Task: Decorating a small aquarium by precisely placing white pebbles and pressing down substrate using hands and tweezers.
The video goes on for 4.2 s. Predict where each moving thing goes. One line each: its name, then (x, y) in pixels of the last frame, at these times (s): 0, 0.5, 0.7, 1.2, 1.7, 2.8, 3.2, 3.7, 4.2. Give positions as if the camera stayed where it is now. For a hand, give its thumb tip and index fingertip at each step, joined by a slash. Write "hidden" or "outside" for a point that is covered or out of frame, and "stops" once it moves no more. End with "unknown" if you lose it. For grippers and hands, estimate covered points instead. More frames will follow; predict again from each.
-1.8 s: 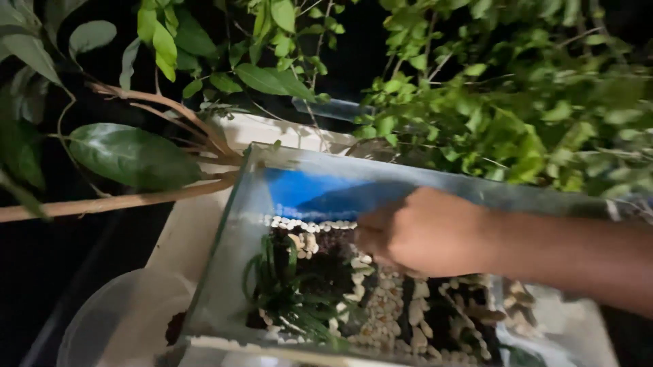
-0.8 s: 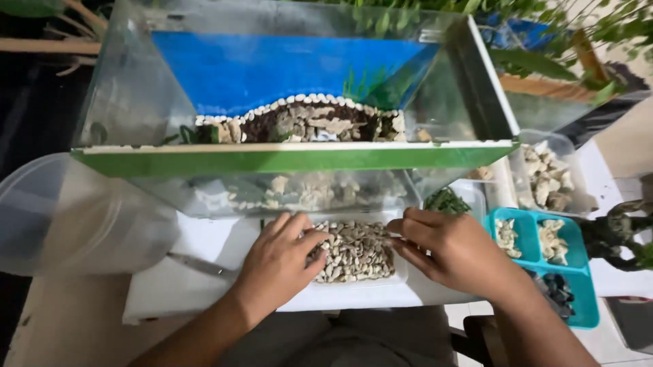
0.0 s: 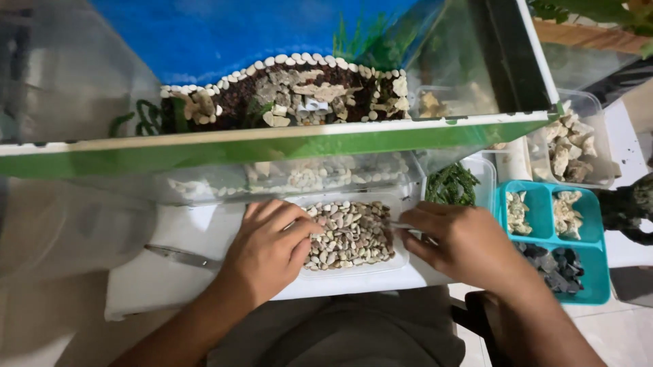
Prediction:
metal tweezers: (401, 225) (397, 231) (411, 241) (375, 239) (371, 247) (365, 242) (360, 243) (347, 242) (345, 243)
left hand: (306, 235)/(318, 229) (313, 246)/(330, 242) (326, 248)/(335, 243) (293, 248)/(303, 260) (303, 241)/(303, 238) (319, 250)/(314, 243) (316, 235)/(316, 229) (320, 230)/(322, 225) (321, 232)/(322, 229)
right hand: (400, 240)/(397, 227) (388, 244)/(383, 228) (409, 249)/(404, 239) (379, 253)/(383, 243) (377, 256)/(371, 241) (370, 250)/(374, 242) (370, 252)/(385, 252) (358, 257)/(369, 249) (354, 256)/(375, 259)

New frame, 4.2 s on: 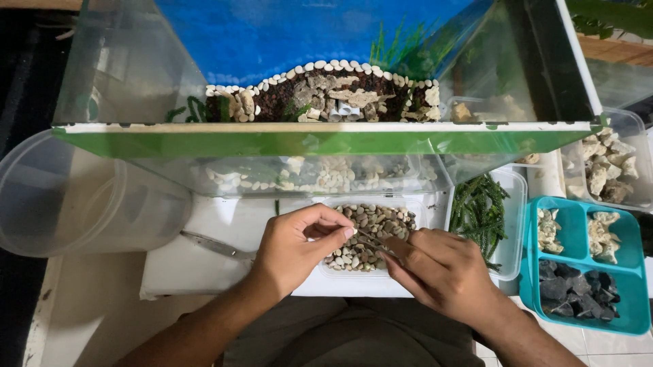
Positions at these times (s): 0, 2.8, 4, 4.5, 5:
right hand: (384, 256)/(405, 261) (277, 121)/(267, 115) (276, 117)/(254, 109) (278, 115)/(261, 109) (364, 109)/(350, 116)

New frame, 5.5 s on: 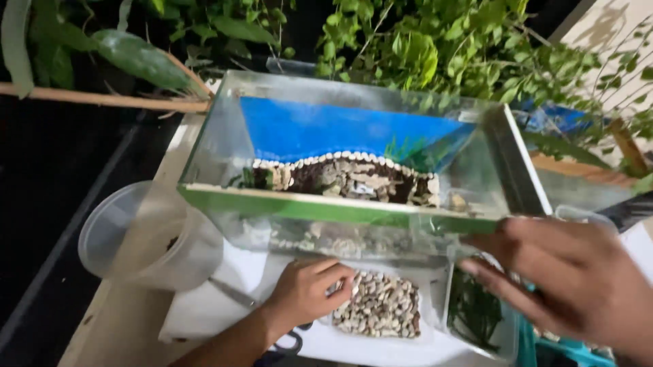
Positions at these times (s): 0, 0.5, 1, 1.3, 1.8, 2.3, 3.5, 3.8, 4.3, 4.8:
metal tweezers: (462, 250) (440, 308) (451, 292) (460, 289) (438, 313) (429, 299) (420, 296) (433, 321) (407, 315) (397, 316)
left hand: (350, 277)/(353, 281) (364, 307)/(365, 298) (367, 322)/(373, 298) (368, 311)/(375, 313) (362, 309)/(387, 295) (356, 295)/(367, 295) (359, 292)/(365, 290) (381, 302)/(387, 294) (376, 297)/(376, 299) (372, 295)/(374, 294)
right hand: (467, 273)/(492, 271) (445, 328)/(442, 313) (457, 307)/(456, 300) (466, 306)/(466, 298) (439, 323)/(442, 317) (425, 309)/(434, 313) (417, 304)/(423, 304) (416, 322)/(419, 327) (410, 327)/(433, 341) (400, 326)/(416, 331)

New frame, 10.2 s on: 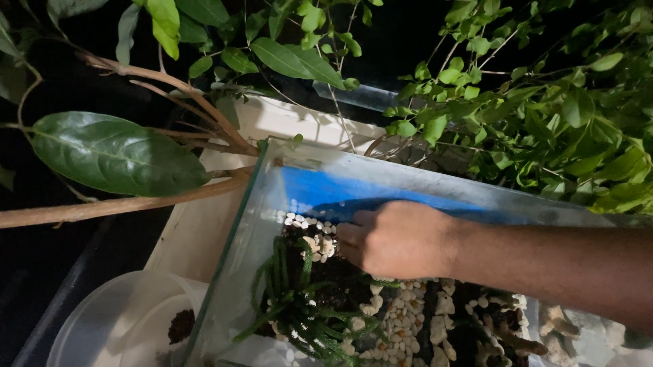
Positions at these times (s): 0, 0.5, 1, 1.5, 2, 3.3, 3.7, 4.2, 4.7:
right hand: (358, 246)/(361, 252) (364, 246)/(377, 253) (493, 350)/(526, 360) outside outside outside outside outside outside

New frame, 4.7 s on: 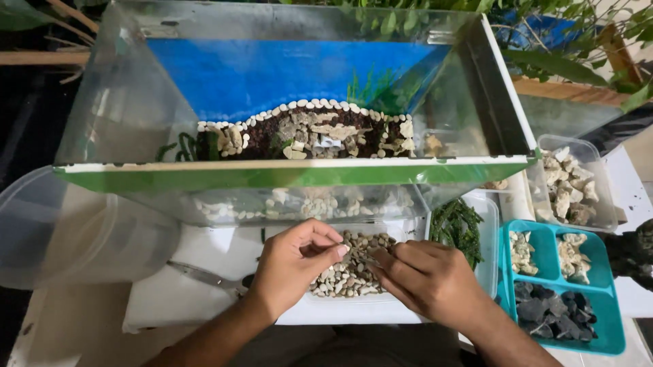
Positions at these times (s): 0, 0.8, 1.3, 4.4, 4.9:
metal tweezers: (368, 262) (387, 246) (369, 167) hidden hidden
small white pebble: (344, 249) (358, 236) (323, 165) (243, 112) (238, 111)
left hand: (344, 251)/(340, 246) (326, 238)/(332, 232) (327, 237)/(335, 239) unknown
right hand: (373, 272)/(375, 256) (398, 262)/(420, 265) (403, 182)/(415, 179) (267, 124)/(257, 120) (262, 121)/(258, 114)

